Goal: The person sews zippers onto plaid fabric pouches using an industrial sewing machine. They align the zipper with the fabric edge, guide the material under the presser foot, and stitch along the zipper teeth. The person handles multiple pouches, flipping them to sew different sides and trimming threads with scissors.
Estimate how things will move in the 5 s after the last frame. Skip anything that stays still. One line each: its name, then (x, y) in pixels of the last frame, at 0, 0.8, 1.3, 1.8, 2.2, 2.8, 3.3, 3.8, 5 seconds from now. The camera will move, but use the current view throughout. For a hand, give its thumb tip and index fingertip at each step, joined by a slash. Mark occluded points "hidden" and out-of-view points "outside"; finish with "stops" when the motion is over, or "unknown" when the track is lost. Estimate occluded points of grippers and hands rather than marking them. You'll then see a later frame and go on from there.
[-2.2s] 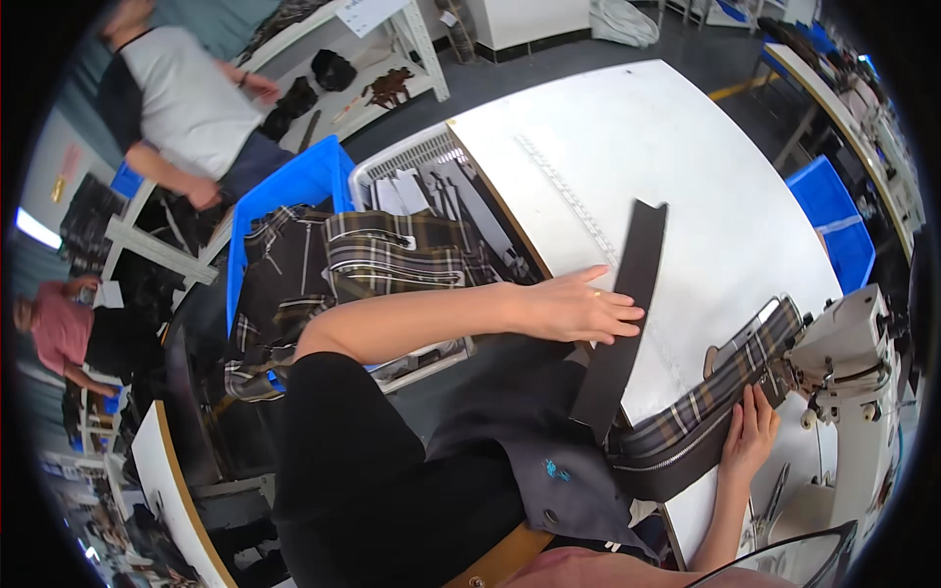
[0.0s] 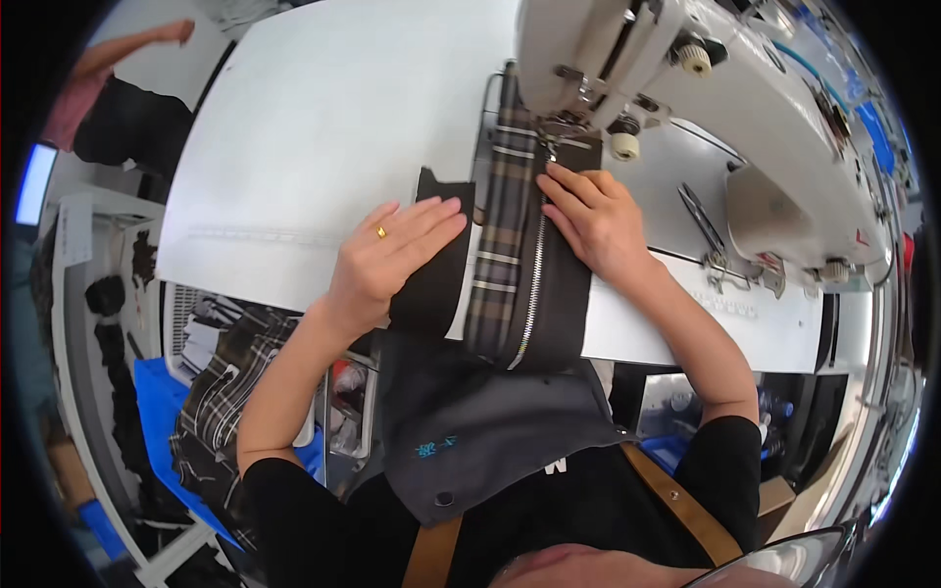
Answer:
black fabric strip: (434, 272) (493, 255) (487, 249) stops
plaid fabric panel with zipper: (532, 250) (554, 271) (554, 271) (554, 271) (556, 267) (556, 269) (557, 266) (554, 264) (547, 265)
left hand: (433, 265)/(463, 228) (506, 193)/(534, 170) (498, 185)/(527, 167) (495, 190)/(537, 166) (500, 198)/(538, 173) (497, 196)/(540, 174) (502, 199)/(541, 173) (502, 205)/(538, 169) (502, 204)/(533, 169)
right hand: (550, 209)/(546, 180) (546, 218)/(549, 189) (542, 221)/(549, 193) (545, 218)/(551, 192) (579, 185)/(574, 166) (576, 190)/(571, 174) (565, 199)/(569, 174) (646, 225)/(671, 169) (573, 186)/(562, 155)

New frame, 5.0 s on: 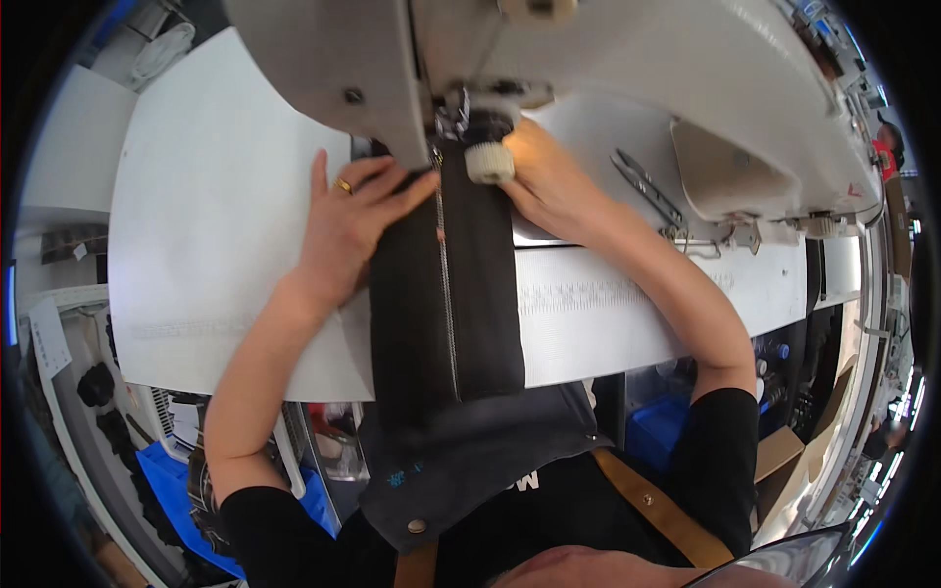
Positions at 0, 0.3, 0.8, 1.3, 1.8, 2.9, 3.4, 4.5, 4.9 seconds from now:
left hand: (407, 227)/(430, 180) (405, 229)/(439, 178) (399, 226)/(439, 175) (406, 227)/(440, 174) (420, 223)/(439, 175) (421, 223)/(439, 174) (412, 225)/(442, 172) (390, 215)/(426, 186) (398, 219)/(430, 187)
right hand: (484, 183)/(466, 149) (461, 153)/(452, 134) (478, 133)/(468, 132) (489, 130)/(472, 141) (491, 124)/(472, 127) (497, 131)/(484, 139) (475, 152)/(479, 143) (454, 160)/(455, 147) (456, 162)/(456, 145)

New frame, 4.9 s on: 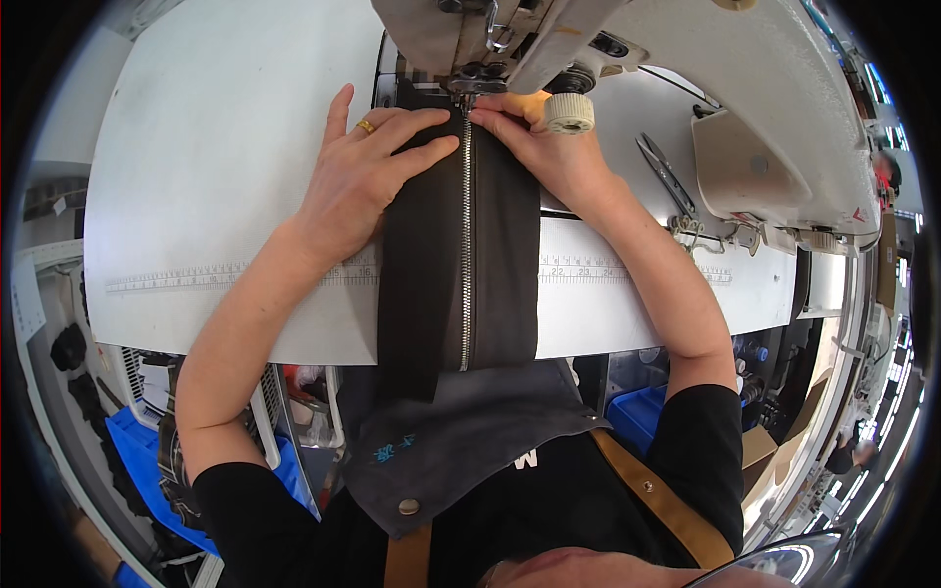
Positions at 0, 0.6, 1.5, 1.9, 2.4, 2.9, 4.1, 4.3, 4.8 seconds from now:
black fabric strip: (421, 238) (425, 240) (421, 232) (421, 232) (388, 249) (400, 241) (431, 229) (430, 227) (432, 217)
plaid fabric panel with zipper: (493, 238) (497, 240) (496, 239) (497, 239) (486, 254) (484, 270) (494, 242) (495, 239) (495, 226)
left hand: (411, 170)/(452, 140) (418, 177)/(457, 138) (396, 149)/(459, 129) (412, 155)/(457, 125) (408, 296)/(413, 289) (390, 304)/(439, 288) (428, 165)/(441, 134) (440, 179)/(450, 141) (441, 176)/(451, 137)
right hand: (479, 119)/(479, 102) (487, 118)/(485, 104) (520, 127)/(489, 87) (527, 141)/(479, 103) (516, 269)/(498, 225) (494, 311)/(468, 272) (486, 360)/(458, 327) (487, 362)/(459, 331) (490, 350)/(461, 313)

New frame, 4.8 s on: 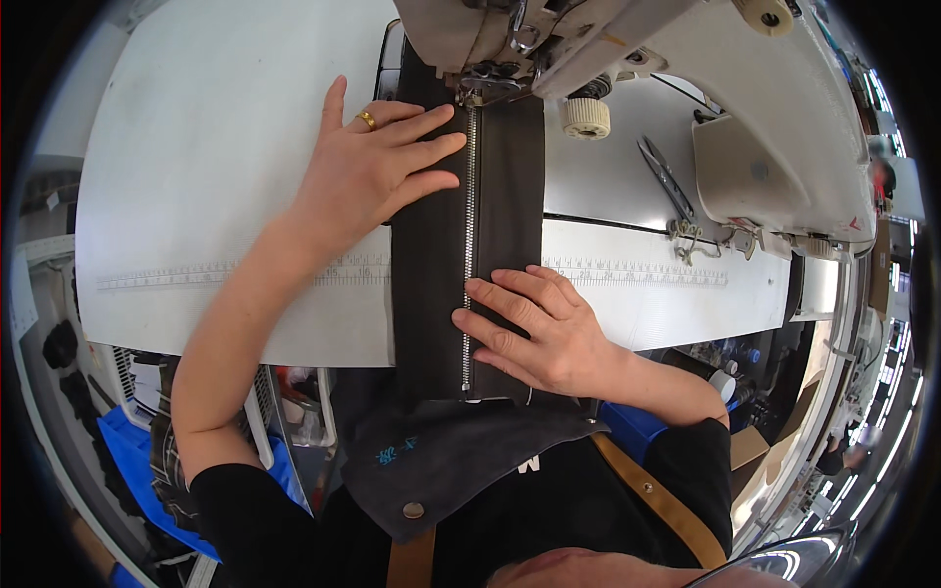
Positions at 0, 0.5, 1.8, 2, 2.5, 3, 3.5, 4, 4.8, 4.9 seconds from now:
black fabric strip: (431, 218) (431, 198) (426, 98) (424, 90) (419, 82) (419, 67) (412, 92) (413, 114) (418, 70) (419, 72)
plaid fabric panel with zipper: (496, 228) (494, 217) (464, 233) (462, 224) (466, 195) (454, 200) (428, 158) (452, 178) stops
left hand: (441, 175)/(452, 136) (444, 201)/(460, 135) (442, 183)/(456, 139) (438, 181)/(455, 142) (435, 156)/(450, 121) (438, 126)/(448, 104) (440, 106)/(446, 98) (446, 113)/(446, 106) (429, 126)/(449, 119) (422, 129)/(450, 123)
right hand: (488, 352)/(460, 315) (482, 372)/(457, 335) (509, 220)/(462, 195) (508, 193)/(462, 168) (541, 135)/(523, 129) (471, 132)/(475, 111) (436, 192)/(428, 163) (471, 247)/(461, 201) (505, 166)/(472, 129) (517, 158)/(471, 128)

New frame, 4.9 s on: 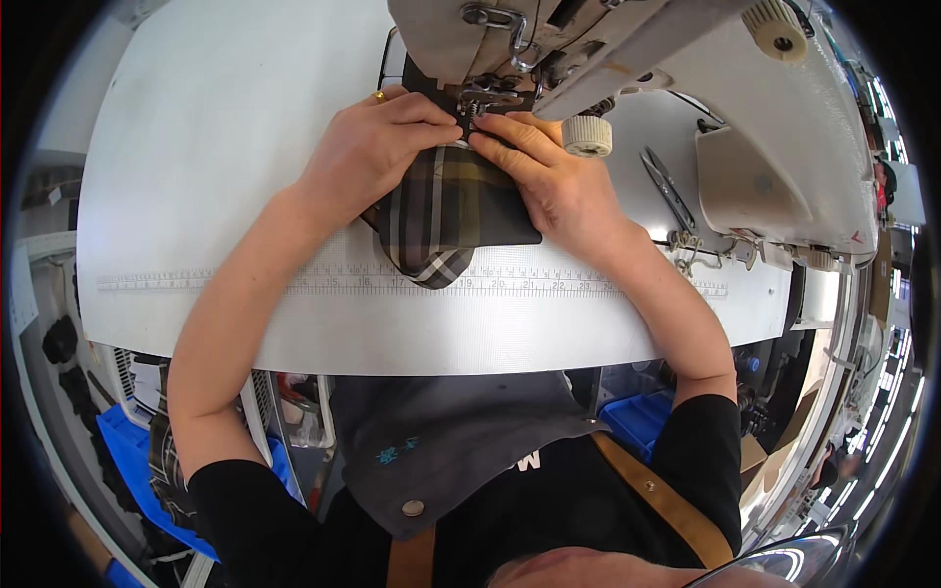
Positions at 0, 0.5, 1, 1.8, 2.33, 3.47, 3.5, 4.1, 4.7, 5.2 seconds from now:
black fabric strip: (421, 79) (417, 69) hidden hidden hidden (293, 88) (287, 100) (263, 302) (276, 317) (236, 354)
plaid fabric panel with zipper: (453, 188) (448, 176) (449, 170) (455, 171) (454, 169) (385, 92) (380, 111) (343, 322) (329, 317) (338, 390)
metal thread scissors: (668, 188) (668, 188) (668, 188) (668, 188) (668, 188) (689, 174) (685, 180) (455, 316) (571, 203) (649, 232)
left hand: (424, 137)/(452, 131) (424, 122)/(449, 120) (419, 122)/(444, 119) (418, 122)/(442, 119) (419, 121)/(446, 118) (420, 153)/(419, 150) (412, 173)/(412, 169) (384, 387)/(379, 385) (394, 396)/(391, 394) (318, 429)/(395, 356)
right hand: (519, 167)/(473, 137) (520, 156)/(476, 124) (661, 229)/(661, 195) (875, 228)/(865, 216) (858, 253)/(852, 235) (673, 172)/(683, 168) (671, 176)/(683, 170) (471, 312)/(474, 293) (525, 260)/(548, 220) (453, 454)/(453, 456)

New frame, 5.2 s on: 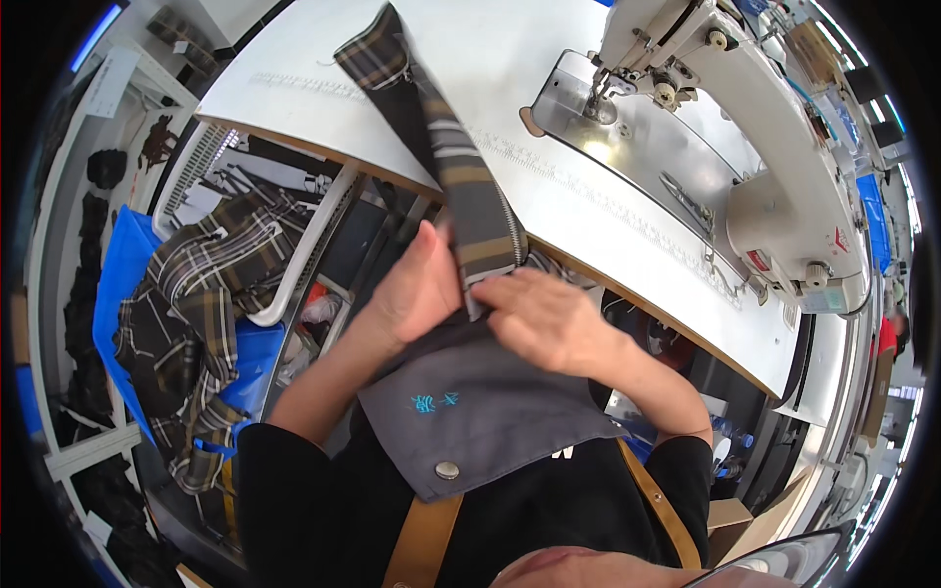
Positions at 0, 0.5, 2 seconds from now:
plaid fabric panel with zipper: (468, 184) (418, 240) (140, 380)
left hand: (425, 210)/(496, 217) (365, 190)/(369, 169) (85, 389)/(68, 379)
right hand: (505, 322)/(511, 312) (475, 366)/(466, 357) (443, 239)/(424, 227)

